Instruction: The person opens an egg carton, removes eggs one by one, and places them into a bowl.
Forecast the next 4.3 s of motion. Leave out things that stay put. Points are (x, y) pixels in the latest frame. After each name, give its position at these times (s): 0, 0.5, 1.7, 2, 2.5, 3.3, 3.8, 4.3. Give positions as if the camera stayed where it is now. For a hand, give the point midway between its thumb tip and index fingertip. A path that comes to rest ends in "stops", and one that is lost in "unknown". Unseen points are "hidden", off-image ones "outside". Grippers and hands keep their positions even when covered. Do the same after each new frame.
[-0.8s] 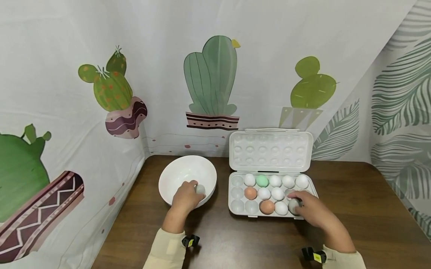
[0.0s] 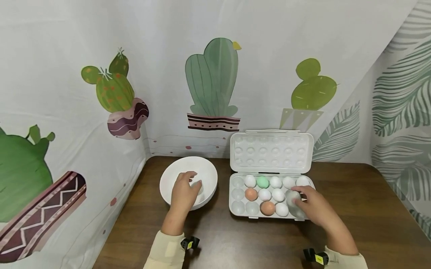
pale gray-green egg: (293, 199) (286, 191) (260, 190) (254, 193) (250, 196) (245, 193) (233, 184) (217, 175)
left hand: (195, 177) (202, 175) (237, 188) (241, 192) (244, 196) (240, 194) (228, 183) (213, 176)
right hand: (286, 194) (280, 186) (256, 187) (251, 191) (245, 194) (250, 193) (263, 185) (267, 183)

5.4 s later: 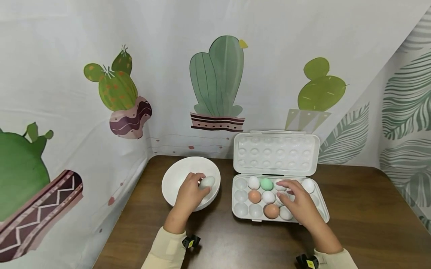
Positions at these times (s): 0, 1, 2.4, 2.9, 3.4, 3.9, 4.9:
pale gray-green egg: (207, 182) (209, 188) (208, 192) (207, 192) (205, 190) (202, 190) (200, 193)
left hand: (204, 183) (204, 189) (203, 193) (202, 192) (201, 190) (201, 187) (219, 179)

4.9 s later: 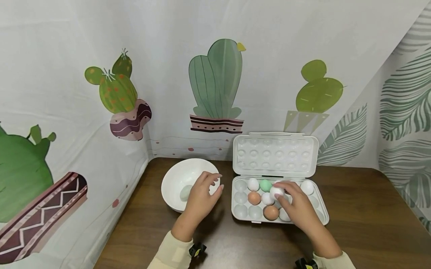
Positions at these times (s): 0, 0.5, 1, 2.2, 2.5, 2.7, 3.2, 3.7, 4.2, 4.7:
white egg: (277, 192) (271, 195) (263, 198) (252, 204) (251, 203) (247, 199) (235, 188) (222, 181) (213, 179) (209, 182)
left hand: (218, 181) (231, 189) (242, 198) (250, 203) (248, 202) (244, 199) (232, 189) (219, 179) (210, 178) (206, 181)
right hand: (270, 189) (265, 191) (257, 195) (249, 199) (250, 199) (253, 197) (259, 194) (262, 196) (260, 203) (260, 204)

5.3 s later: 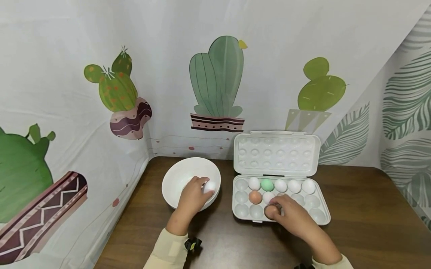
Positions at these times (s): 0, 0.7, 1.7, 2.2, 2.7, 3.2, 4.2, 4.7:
white egg: hidden (284, 211) (284, 211) (285, 211) (286, 208) (284, 201) (269, 194) (263, 195)
left hand: (207, 185) (206, 189) (205, 190) (204, 189) (203, 184) (205, 179) (224, 182) (240, 194)
right hand: (264, 207) (270, 208) (275, 211) (275, 210) (276, 207) (276, 198) (264, 190) (260, 192)

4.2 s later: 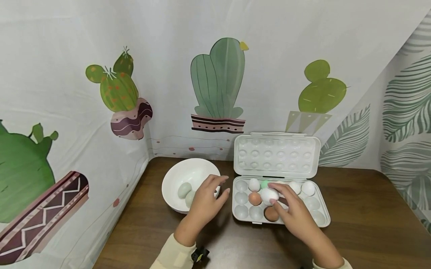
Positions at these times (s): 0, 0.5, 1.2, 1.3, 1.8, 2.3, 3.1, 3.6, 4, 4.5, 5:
white egg: (269, 196) (263, 197) (255, 202) (255, 203) (254, 203) (251, 201) (232, 187) (222, 183) (217, 181) (213, 183) (212, 188)
left hand: (224, 182) (240, 195) (248, 202) (249, 202) (249, 203) (246, 201) (229, 188) (219, 183) (214, 180) (209, 182) (208, 185)
right hand: (264, 191) (260, 194) (253, 199) (252, 199) (252, 201) (254, 197) (259, 195) (261, 195) (262, 200) (263, 204) (262, 207)

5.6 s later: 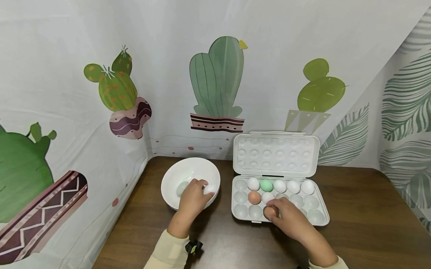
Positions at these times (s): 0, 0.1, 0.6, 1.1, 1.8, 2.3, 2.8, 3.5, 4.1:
brown egg: (270, 212) (270, 212) (270, 212) (270, 212) (270, 212) (271, 211) (270, 208) (264, 200) (257, 199)
left hand: (206, 189) (206, 190) (205, 191) (203, 192) (203, 191) (203, 187) (208, 184) (227, 188) (237, 197)
right hand: (263, 210) (263, 210) (265, 210) (265, 210) (265, 209) (265, 208) (264, 204) (259, 198) (253, 199)

